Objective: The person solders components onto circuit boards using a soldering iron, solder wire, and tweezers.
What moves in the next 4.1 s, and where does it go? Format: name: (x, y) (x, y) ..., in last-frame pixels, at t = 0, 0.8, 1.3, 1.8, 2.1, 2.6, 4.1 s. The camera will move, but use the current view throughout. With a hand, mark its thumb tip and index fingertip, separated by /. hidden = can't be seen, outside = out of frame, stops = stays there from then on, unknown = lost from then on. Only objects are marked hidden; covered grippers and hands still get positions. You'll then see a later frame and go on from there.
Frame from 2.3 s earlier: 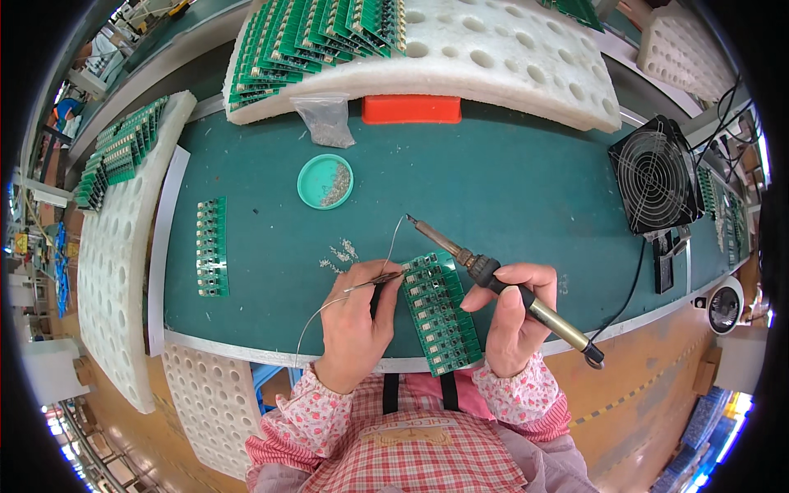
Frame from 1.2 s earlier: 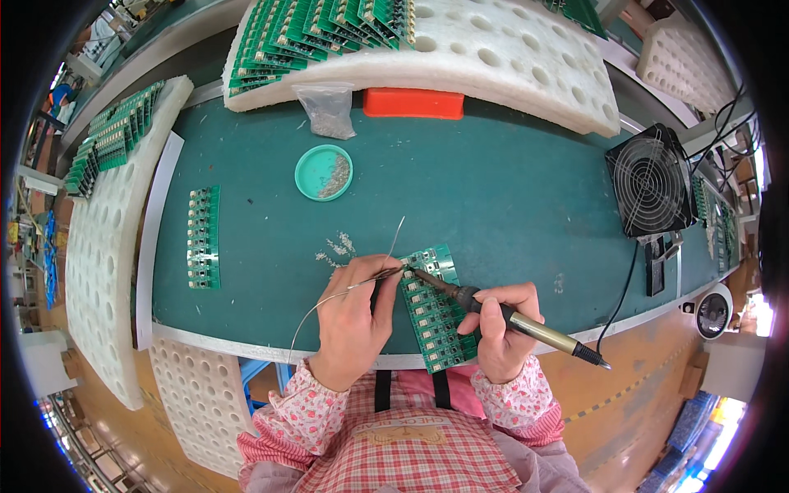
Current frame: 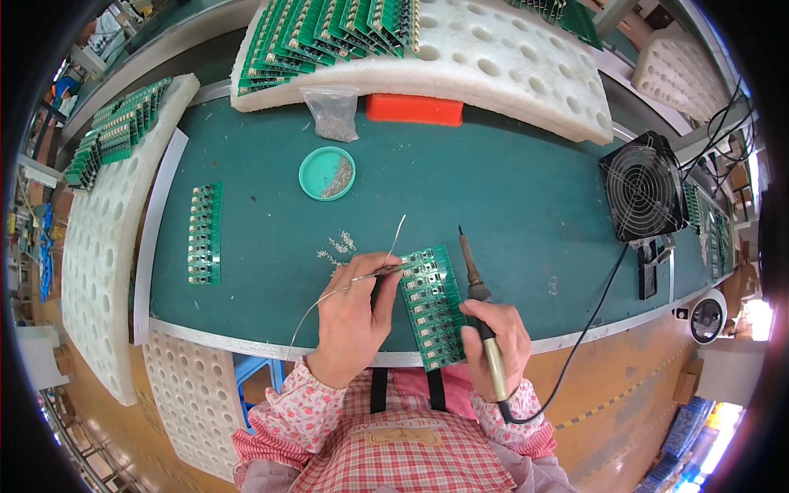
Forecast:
soldering iron: (482, 312) (491, 312) (491, 312) (492, 313) (492, 315) (490, 317) (503, 307)
dark metal tweezers: (380, 272) (318, 276) (322, 277) (325, 278) (327, 279) (375, 283) (374, 285)
solder wire: (345, 286) (292, 293) (294, 293) (296, 292) (297, 292) (341, 294) (342, 297)
left hand: (392, 276)/(391, 265) (339, 279)/(337, 267) (340, 276)/(341, 268) unknown
right hand: (457, 327)/(474, 304) (469, 321)/(483, 297) (471, 324)/(485, 297) (471, 324)/(485, 298) (471, 324)/(485, 300) (467, 327)/(483, 303) (502, 323)/(491, 299)

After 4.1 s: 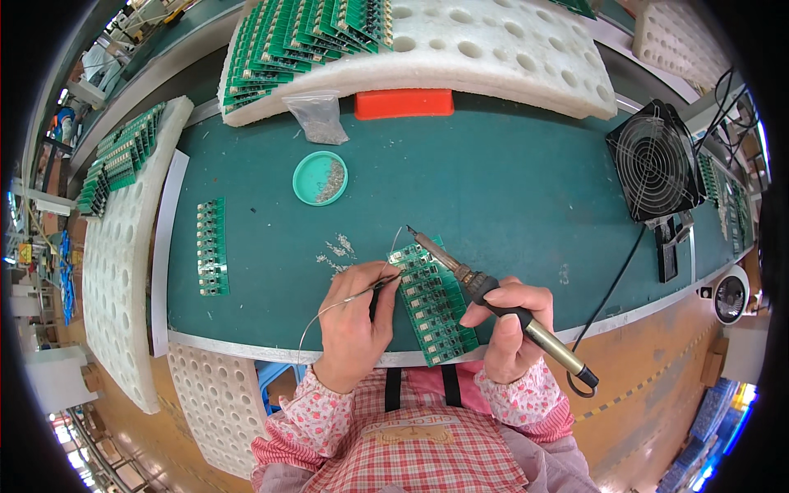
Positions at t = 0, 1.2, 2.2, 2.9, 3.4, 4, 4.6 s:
soldering iron: (503, 303) (485, 309) (505, 328) (508, 314) stops
dark metal tweezers: (376, 286) (380, 285) (380, 284) (308, 283) (319, 276) (322, 277) (370, 295)
solder wire: (344, 299) (346, 302) (347, 301) (284, 304) (294, 296) (295, 296) (335, 307)
left hand: (388, 282)/(389, 271) (393, 284)/(393, 271) (395, 285)/(395, 271) (334, 282)/(329, 273) (339, 277)/(336, 264) (340, 278)/(338, 266) (386, 296)/(385, 285)
right hand: (502, 321)/(491, 295) (473, 304)/(472, 298) (492, 328)/(494, 316) (499, 320)/(498, 304) (501, 322)/(499, 303) (501, 323)/(499, 304) (495, 318)/(496, 303)

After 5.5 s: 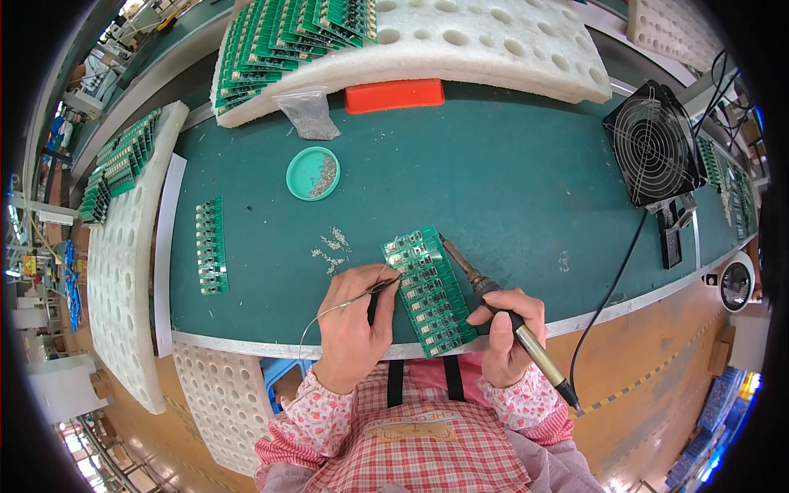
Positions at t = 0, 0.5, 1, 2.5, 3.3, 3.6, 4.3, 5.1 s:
soldering iron: (501, 307) (502, 315) (497, 312) (471, 329) (467, 310) (457, 289) (466, 289) (476, 297)
dark metal tweezers: (376, 287) (377, 287) (376, 288) hidden (348, 291) (313, 284) (325, 276) (344, 278)
solder wire: (341, 303) (342, 304) (342, 305) hidden (314, 314) (286, 304) (294, 295) (312, 297)
green circuit board panel: (432, 291) (432, 291) (432, 291) (432, 291) (426, 290) (419, 271) stops
right hand: (488, 312)/(492, 295) (500, 331)/(490, 307) (496, 329)/(484, 304) (446, 326)/(452, 314) (441, 325)/(450, 291) (435, 303)/(440, 266) (440, 303)/(451, 269) (448, 307)/(461, 278)

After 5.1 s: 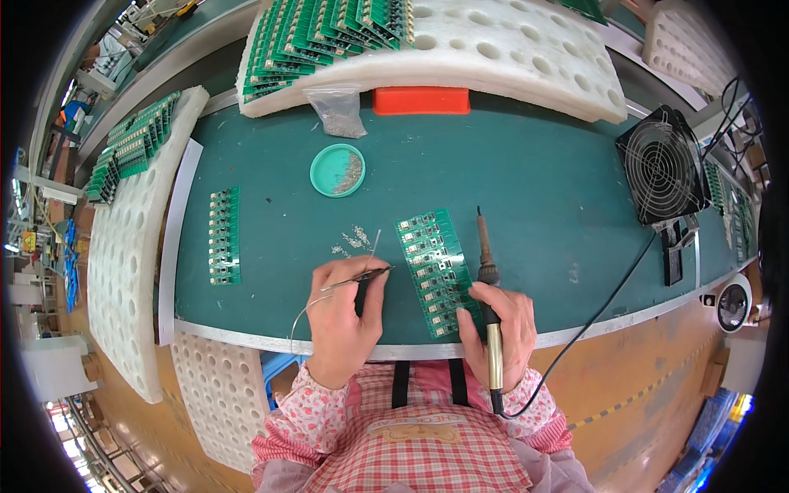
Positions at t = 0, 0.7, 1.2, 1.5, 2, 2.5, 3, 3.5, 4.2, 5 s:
soldering iron: (491, 302) (492, 309) (527, 327) (516, 302) (513, 300) (505, 307) (495, 308) (486, 318) (508, 326) (511, 324)
dark metal tweezers: (362, 276) (390, 276) (391, 275) (392, 275) (391, 276) (392, 274) (394, 275) (394, 274) (364, 281) (336, 269)
solder wire: (328, 293) (354, 290) (354, 290) (355, 290) (355, 291) (356, 291) (357, 292) (357, 292) (328, 301) (307, 288)
left hand: (378, 277)/(377, 266) (400, 274)/(403, 264) (402, 274)/(404, 264) (403, 276)/(406, 263) (403, 276)/(406, 263) (403, 277)/(405, 265) (405, 276)/(408, 263) (406, 278)/(409, 262) (377, 281)/(376, 270) (356, 270)/(355, 258)
right hand: (461, 310)/(479, 282) (463, 315)/(482, 289) (532, 339)/(517, 320) (520, 312)/(507, 294) (511, 311)/(500, 294) (496, 299)/(490, 299) (476, 299)/(474, 294) (464, 310)/(466, 306) (491, 323)/(497, 313) (496, 327)/(500, 314)

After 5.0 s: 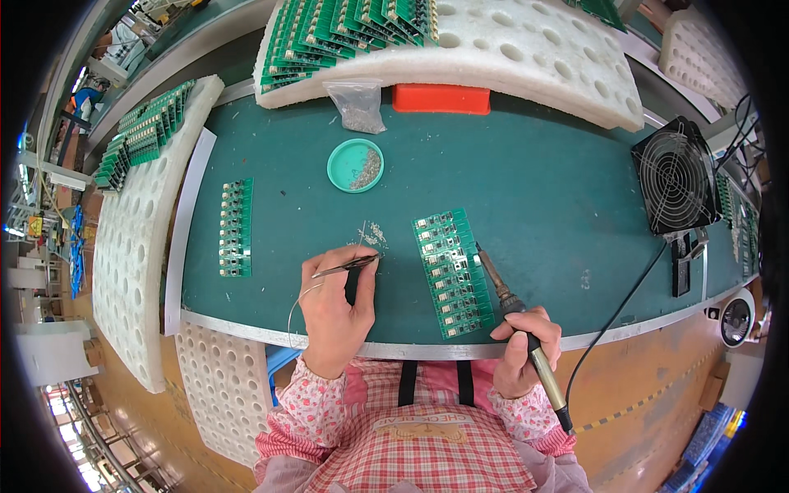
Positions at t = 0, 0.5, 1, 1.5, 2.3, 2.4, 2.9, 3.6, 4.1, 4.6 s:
soldering iron: (524, 328) (524, 330) (522, 329) (520, 329) (526, 331) (530, 334) (529, 332) (526, 327) (511, 321) (497, 335)
dark metal tweezers: (349, 265) (353, 267) (394, 282) (406, 286) stops
solder wire: (319, 283) (321, 285) (354, 295) (369, 300) stops
left hand: (369, 267)/(370, 255) (367, 266)/(369, 258) (408, 285)/(409, 275) (417, 286)/(419, 278) stops
right hand: (509, 330)/(514, 317) (507, 330)/(512, 317) (501, 327)/(511, 314) (500, 329)/(509, 316) (508, 334)/(513, 320) (517, 340)/(518, 325) (519, 343)/(515, 323) (519, 321)/(512, 316) (495, 317)/(492, 312) (476, 329)/(481, 321)

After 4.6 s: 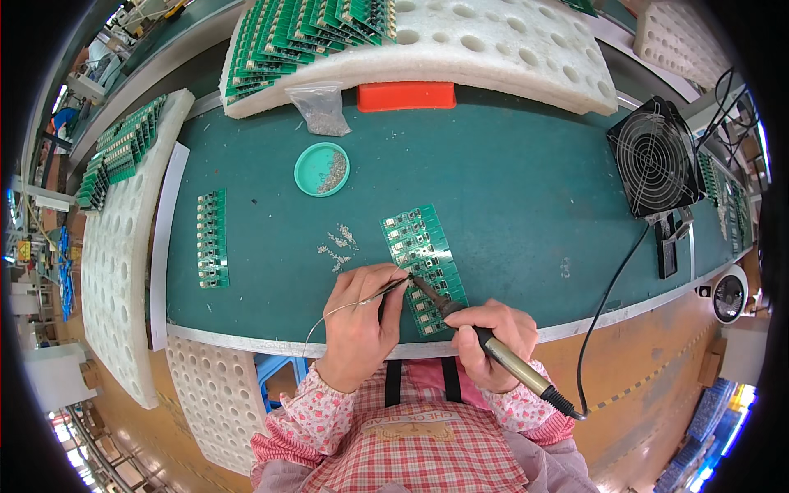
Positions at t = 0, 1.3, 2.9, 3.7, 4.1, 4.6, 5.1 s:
soldering iron: (473, 330) (511, 326) (512, 328) (511, 329) (511, 328) (515, 337) (507, 337)
dark metal tweezers: (383, 288) (311, 274) (347, 280) (381, 299) (380, 299) (382, 301) hidden
solder wire: (348, 304) (286, 298) (309, 298) (344, 313) (345, 314) (346, 315) hidden
left hand: (396, 286)/(399, 273) (336, 273)/(332, 265) (360, 278)/(362, 271) (392, 296)/(396, 288) stops
right hand: (452, 325)/(456, 317) (505, 330)/(498, 315) (508, 329)/(502, 315) (500, 328)/(496, 316) (499, 330)/(496, 317) (511, 346)/(503, 328) (505, 350)/(495, 329)

